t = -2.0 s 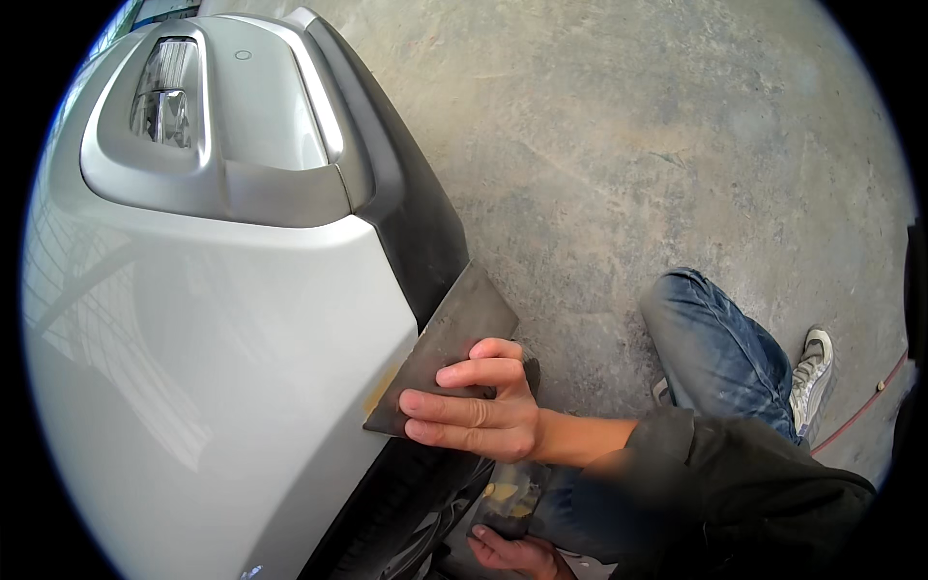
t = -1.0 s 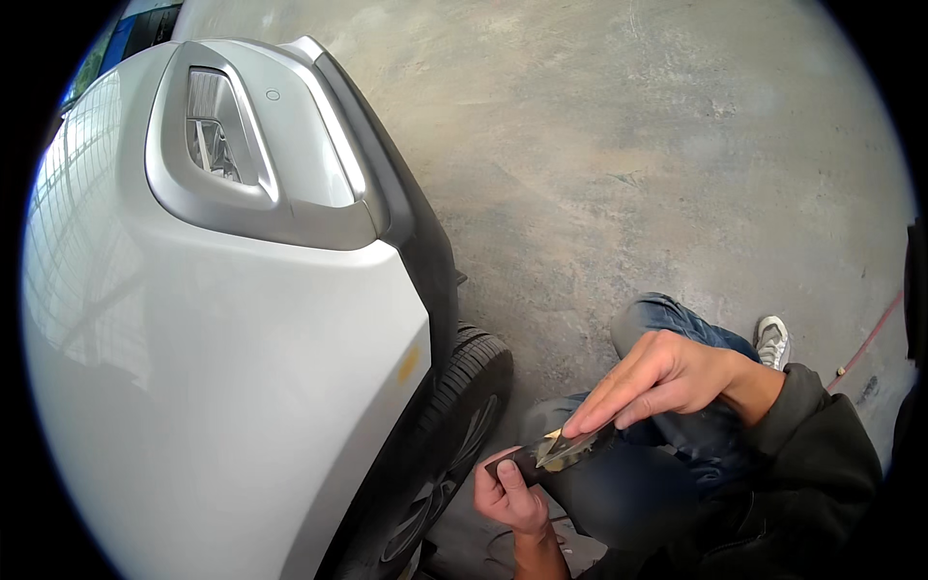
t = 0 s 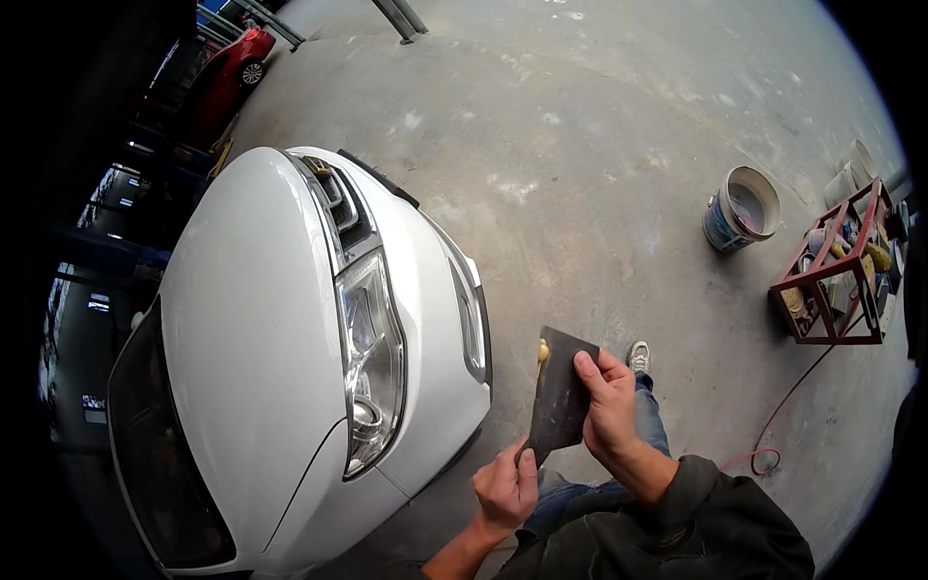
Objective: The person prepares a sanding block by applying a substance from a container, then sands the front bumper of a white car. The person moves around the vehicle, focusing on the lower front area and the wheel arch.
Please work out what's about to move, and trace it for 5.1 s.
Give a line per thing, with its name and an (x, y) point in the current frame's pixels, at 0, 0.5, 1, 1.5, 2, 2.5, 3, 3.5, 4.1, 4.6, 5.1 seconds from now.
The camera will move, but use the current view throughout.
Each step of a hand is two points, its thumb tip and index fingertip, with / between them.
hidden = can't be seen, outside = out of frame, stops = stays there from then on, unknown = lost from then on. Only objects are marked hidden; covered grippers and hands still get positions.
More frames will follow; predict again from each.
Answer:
wide silver metal putty spreader: (564, 386) (470, 179) (430, 100) (413, 149) (430, 168) (408, 193) (391, 218) stops
dark metal scraper with yellow putty: (532, 447) (466, 242) (395, 154) (433, 187) (453, 193) (486, 233) (514, 245) stops
left hand: (526, 448)/(522, 434) (413, 248)/(435, 268) (368, 175)/(386, 179) (426, 200)/(436, 196) (446, 207)/(456, 203) (483, 251)/(493, 248) (508, 264)/(520, 259) stops
right hand: (580, 355)/(567, 353) (497, 175)/(458, 178) (430, 89)/(428, 100) (431, 145)/(417, 153) (448, 164)/(437, 173) (428, 193)/(415, 202) (409, 225)/(398, 229) stops

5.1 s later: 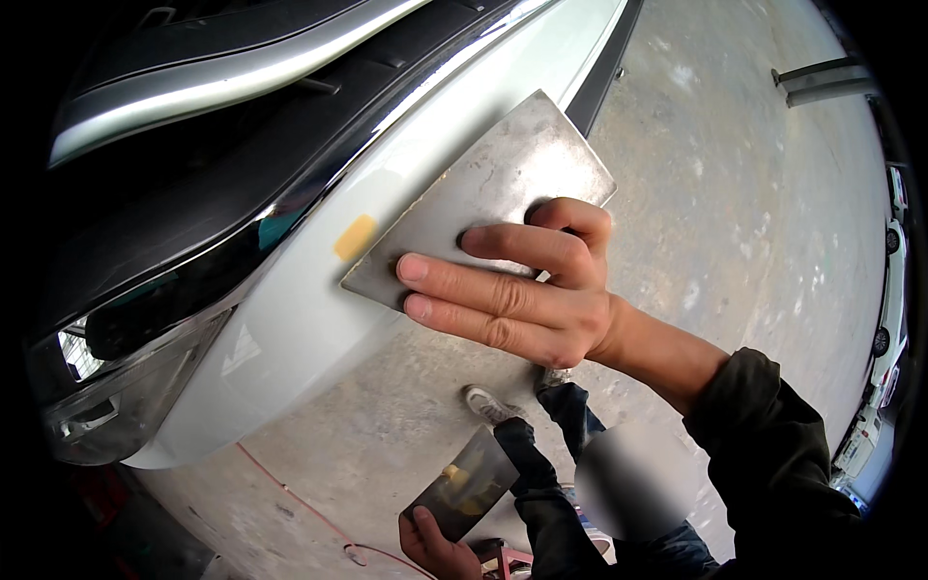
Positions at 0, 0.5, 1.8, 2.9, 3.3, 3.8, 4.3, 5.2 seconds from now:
wide silver metal putty spreader: (483, 206) (515, 253) (488, 238) (524, 269) (485, 252) (454, 219) stops
right hand: (459, 300)/(420, 288) (494, 333)/(461, 325) (462, 320)/(432, 312) (502, 348)/(471, 332) (461, 339)/(423, 325) (428, 307)/(393, 297) (427, 313)/(391, 303) (427, 305)/(391, 294)

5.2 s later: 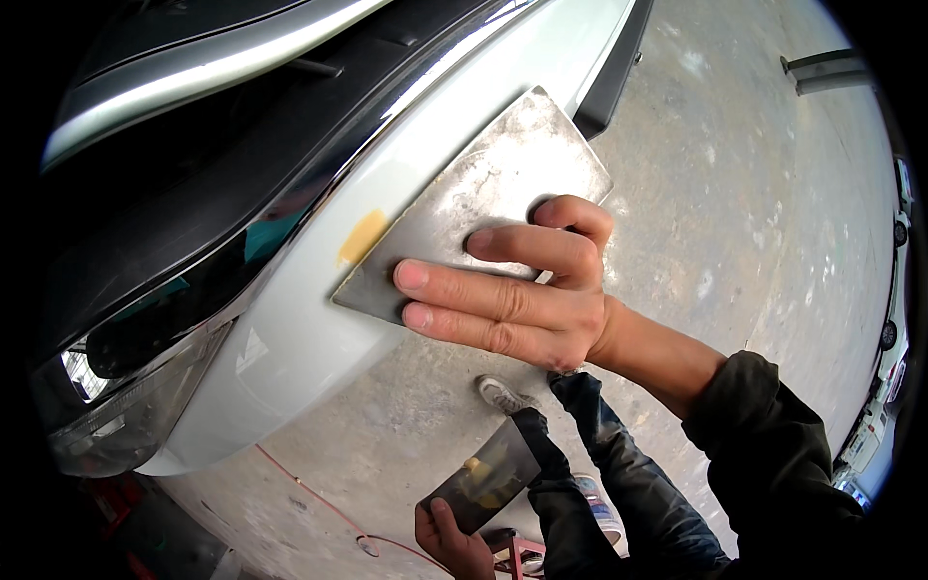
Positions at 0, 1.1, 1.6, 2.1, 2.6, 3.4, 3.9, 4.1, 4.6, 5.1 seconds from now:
wide silver metal putty spreader: (478, 209) (601, 387) (643, 423) (695, 419) (767, 375) hidden (851, 91) (819, 55) (770, 17) outside
dark metal scraper with yellow putty: (481, 477) (501, 478) (595, 462) (691, 435) (726, 450) hidden hidden hidden outside outside
left hand: (432, 498)/(450, 493) (444, 502)/(459, 499) (584, 486)/(572, 479) (697, 448)/(691, 424) (725, 457)/(717, 445) unknown
right hand: (448, 301)/(411, 291) (619, 393)/(598, 384) (652, 402)/(640, 415) (707, 383)/(696, 391) (780, 351)/(769, 349) unknown

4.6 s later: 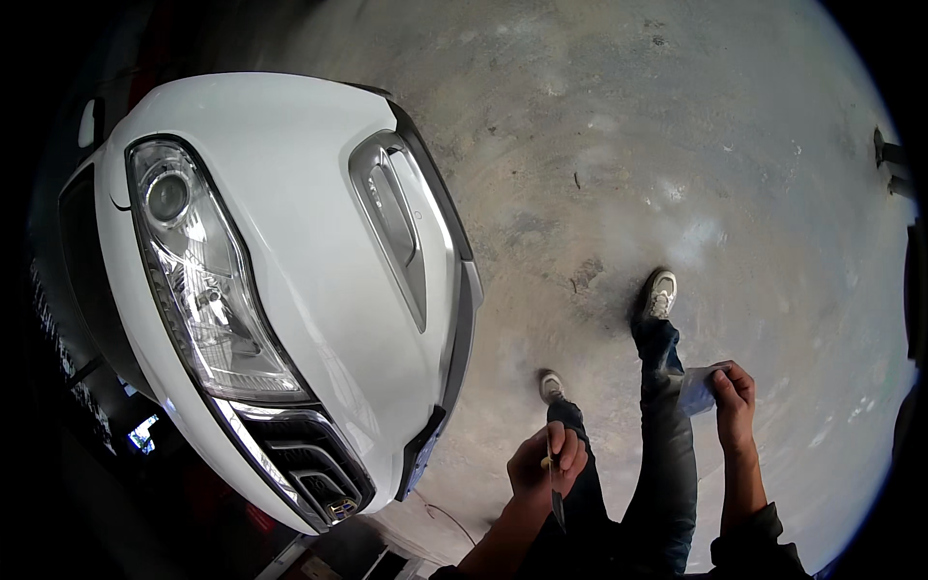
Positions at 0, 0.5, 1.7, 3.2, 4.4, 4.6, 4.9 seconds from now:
wide silver metal putty spreader: (700, 390) (499, 283) (598, 278) hidden hidden hidden outside
dark metal scraper with yellow putty: (554, 483) (511, 475) (492, 486) hidden hidden hidden outside
left hand: (538, 436)/(548, 454) (501, 453)/(514, 464) (461, 449)/(473, 459) unknown
right hand: (713, 373)/(706, 380) (478, 266)/(450, 211) (564, 248)/(552, 227) unknown

